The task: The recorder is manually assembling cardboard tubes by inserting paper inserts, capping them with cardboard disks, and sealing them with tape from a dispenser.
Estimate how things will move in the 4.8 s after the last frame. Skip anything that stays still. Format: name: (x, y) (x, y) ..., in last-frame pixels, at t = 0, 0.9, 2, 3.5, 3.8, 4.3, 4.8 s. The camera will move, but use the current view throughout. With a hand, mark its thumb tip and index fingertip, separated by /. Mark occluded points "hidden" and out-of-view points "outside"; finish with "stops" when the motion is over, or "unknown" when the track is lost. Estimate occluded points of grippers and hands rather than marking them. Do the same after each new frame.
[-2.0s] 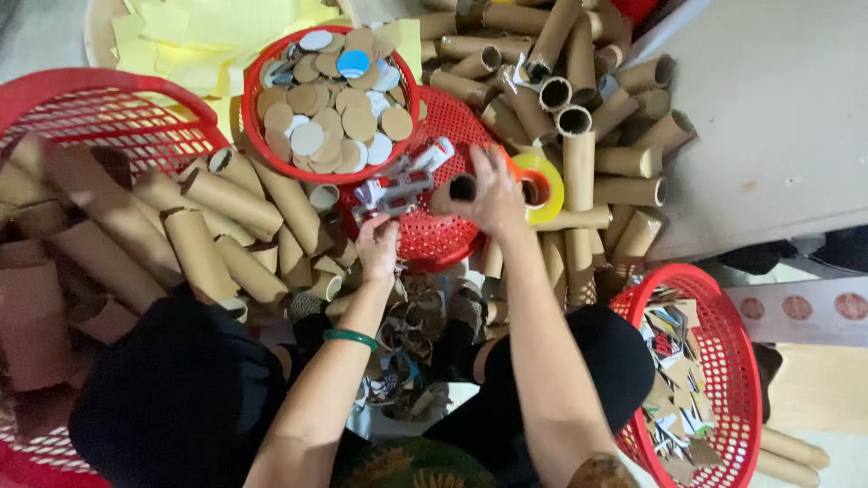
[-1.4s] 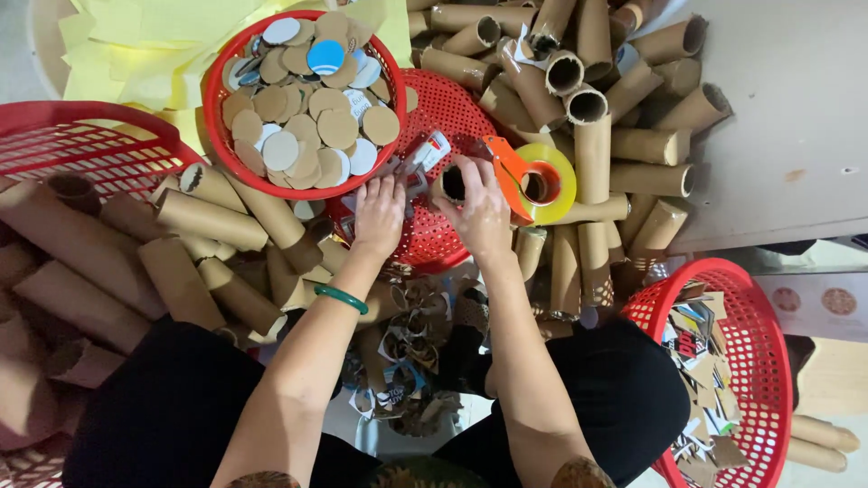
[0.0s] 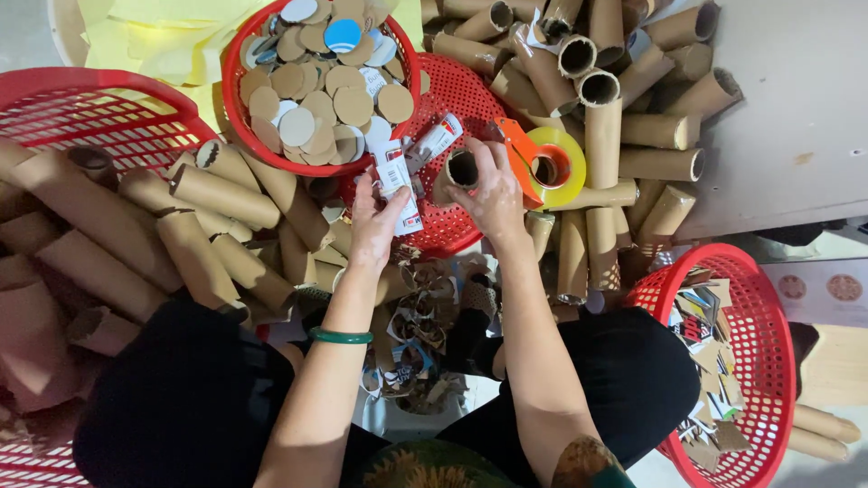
red and white printed packet: (397, 187) (408, 177) (404, 181) (272, 147) (272, 146) (239, 120) (224, 137)
yellow paper sheet: hidden hidden hidden hidden (202, 19) (254, 24) (325, 64)
left hand: (405, 191)/(384, 164) (423, 203)/(396, 155) (422, 205)/(405, 166) (254, 146)/(253, 131) (254, 146)/(255, 134) (224, 130)/(237, 100) (199, 163)/(228, 112)
right hand: (450, 192)/(468, 141) (422, 197)/(425, 186) (467, 147)/(472, 126) (271, 63)/(247, 39) (242, 67)/(221, 57) (334, 77)/(326, 35) (445, 138)/(425, 121)

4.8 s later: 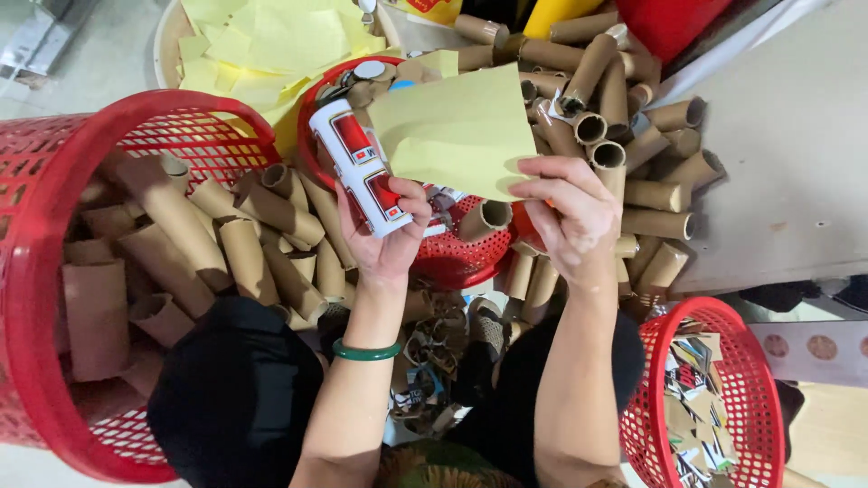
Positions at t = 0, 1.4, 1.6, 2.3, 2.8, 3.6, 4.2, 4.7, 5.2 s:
red and white printed packet: (359, 167) hidden hidden (478, 325) hidden hidden hidden hidden hidden
yellow paper sheet: (454, 133) (511, 287) (510, 288) (518, 296) (511, 280) (429, 220) (439, 201) (491, 251) (460, 260)
left hand: (337, 181)/(371, 151) (475, 332)/(494, 308) (482, 331)/(484, 311) (459, 278)/(458, 290) (462, 268)/(458, 264) (431, 228)/(419, 205) (455, 200)/(453, 181) (486, 253)/(485, 224) (489, 268)/(501, 237)
right hand: (530, 199)/(520, 184) (500, 337)/(499, 324) (498, 310)/(496, 300) (497, 348)/(508, 321) (506, 337)/(518, 305) (451, 303)/(462, 254) (469, 249)/(467, 246) (527, 244)/(515, 234) (500, 265)/(502, 255)

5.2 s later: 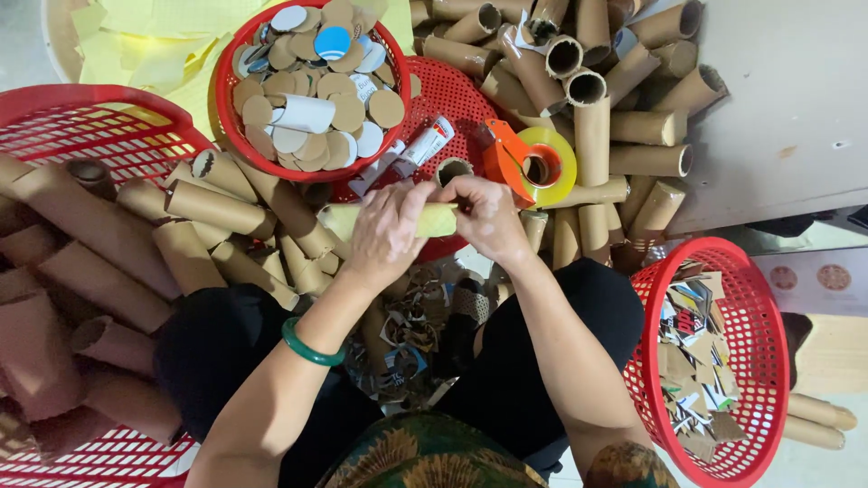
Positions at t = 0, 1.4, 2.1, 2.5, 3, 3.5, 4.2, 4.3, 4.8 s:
brown cardboard tube: (453, 174) (455, 194) (455, 183) (457, 181) (461, 185) (454, 182) (456, 179) (454, 178) (447, 164)
yellow paper sheet: (393, 220) (475, 136) (477, 157) (463, 175) (459, 181) (455, 177) (478, 160) (477, 150) hidden
left hand: (428, 221)/(430, 185) (462, 209)/(446, 159) (453, 204)/(441, 151) (456, 201)/(447, 152) (460, 198)/(451, 160) (438, 167)/(435, 150) (321, 137)/(318, 108) (319, 130)/(321, 114) (326, 147)/(317, 125)
right hand: (441, 215)/(440, 203) (455, 178)/(468, 151) (471, 174)/(482, 133) (475, 197)/(483, 137) (462, 189)/(473, 167) (465, 179)/(468, 161) (488, 151)/(483, 146) (494, 151)/(483, 153) (452, 160)/(480, 155)

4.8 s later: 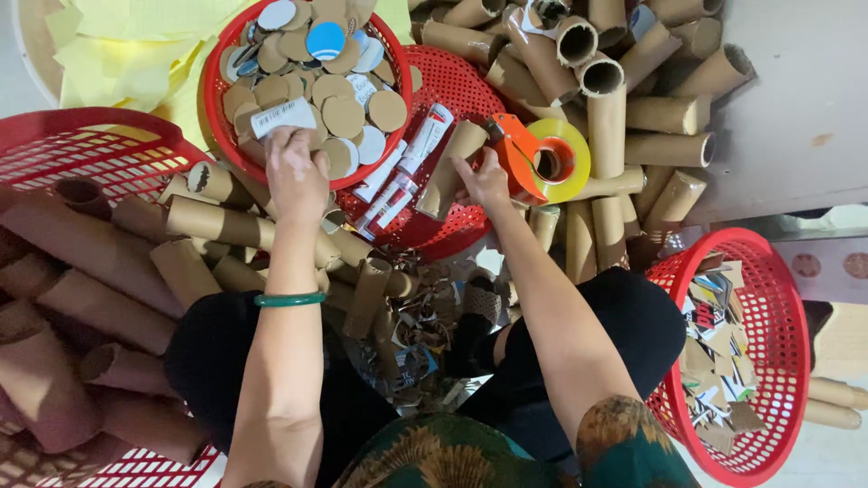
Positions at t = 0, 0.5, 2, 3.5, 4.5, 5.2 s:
brown cardboard tube: (452, 169) (470, 167) stops
white barcode label: (282, 118) (307, 118) (476, 220) (486, 235) (482, 178) (480, 184)
left hand: (322, 155)/(312, 133) (334, 155)/(309, 121) (475, 220)/(469, 205) (475, 202)/(478, 204) (491, 236)/(493, 226) (450, 209)/(457, 168)
right hand: (456, 158)/(484, 150) (462, 187)/(492, 166) (502, 223)/(501, 224) (491, 217)/(490, 219) (498, 190)/(497, 183) (492, 197)/(492, 191)

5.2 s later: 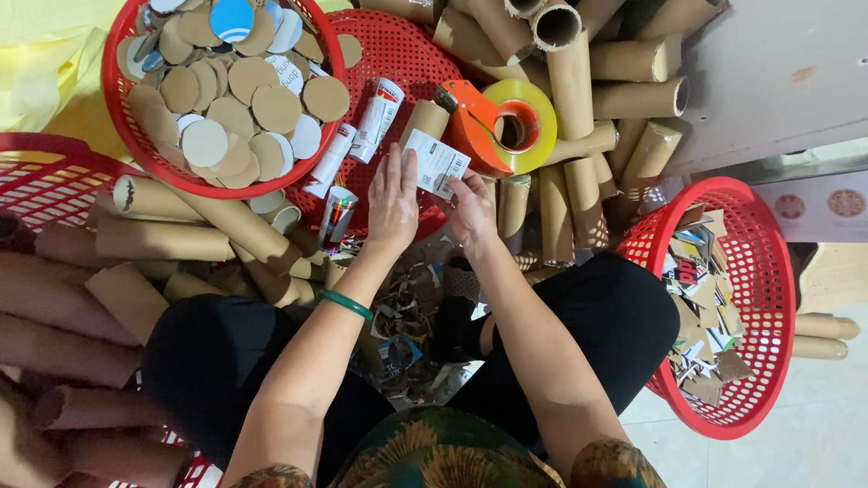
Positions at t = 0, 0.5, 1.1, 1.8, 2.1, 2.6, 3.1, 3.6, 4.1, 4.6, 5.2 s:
brown cardboard tube: (422, 141) (424, 157) (420, 187) (398, 176) stops
white barcode label: (435, 164) (420, 165) (414, 185) hidden hidden hidden hidden hidden hidden hidden hidden
orange tape dispenser with tape roll: (498, 127) (498, 127) (498, 127) (498, 127) (498, 127) (498, 127) (498, 127) (498, 127) (498, 127) (498, 119) (495, 99)
left hand: (410, 193)/(408, 149) (424, 209)/(397, 161) (416, 200)/(422, 199) (409, 202)/(386, 158) (405, 199)/(385, 156) (375, 172)/(390, 144) (384, 164)/(389, 148) (395, 163)/(394, 142) (330, 140)/(317, 118) (290, 166)/(259, 137) (274, 154)/(255, 133)
right hand: (453, 176)/(453, 168) (440, 175)/(449, 174) (437, 165)/(439, 167) (425, 183)/(417, 160) (428, 179)/(414, 159) (423, 175)/(416, 150) (415, 178)/(406, 152) (428, 168)/(420, 146) (446, 156)/(437, 140) (469, 168)/(506, 103) (485, 148)/(509, 114)

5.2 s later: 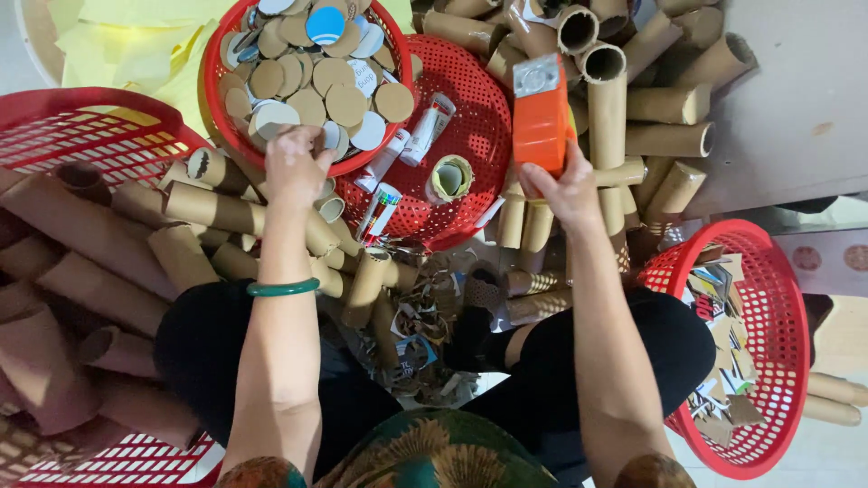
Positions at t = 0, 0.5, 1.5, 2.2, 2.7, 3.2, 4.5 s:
brown cardboard tube: (448, 180) (448, 180) (448, 180) (451, 185) (445, 182) (445, 182) (429, 171)
orange tape dispenser with tape roll: (542, 122) (545, 207) (550, 222) (545, 238) (493, 290) (551, 262) (532, 209)
round cardboard disk: (309, 138) (380, 142) (455, 182) (454, 178) (448, 170) (448, 170) (432, 162)
left hand: (332, 152)/(318, 132) (357, 134)/(357, 125) (458, 213)/(442, 160) (453, 198)/(427, 147) (434, 204)/(446, 205) (410, 123)/(405, 134) (445, 192)/(440, 135)
right hand: (527, 166)/(552, 138) (530, 242)/(530, 231) (537, 249)/(541, 227) (543, 272)/(545, 239) (514, 321)/(507, 274) (570, 280)/(574, 229) (518, 232)/(536, 183)

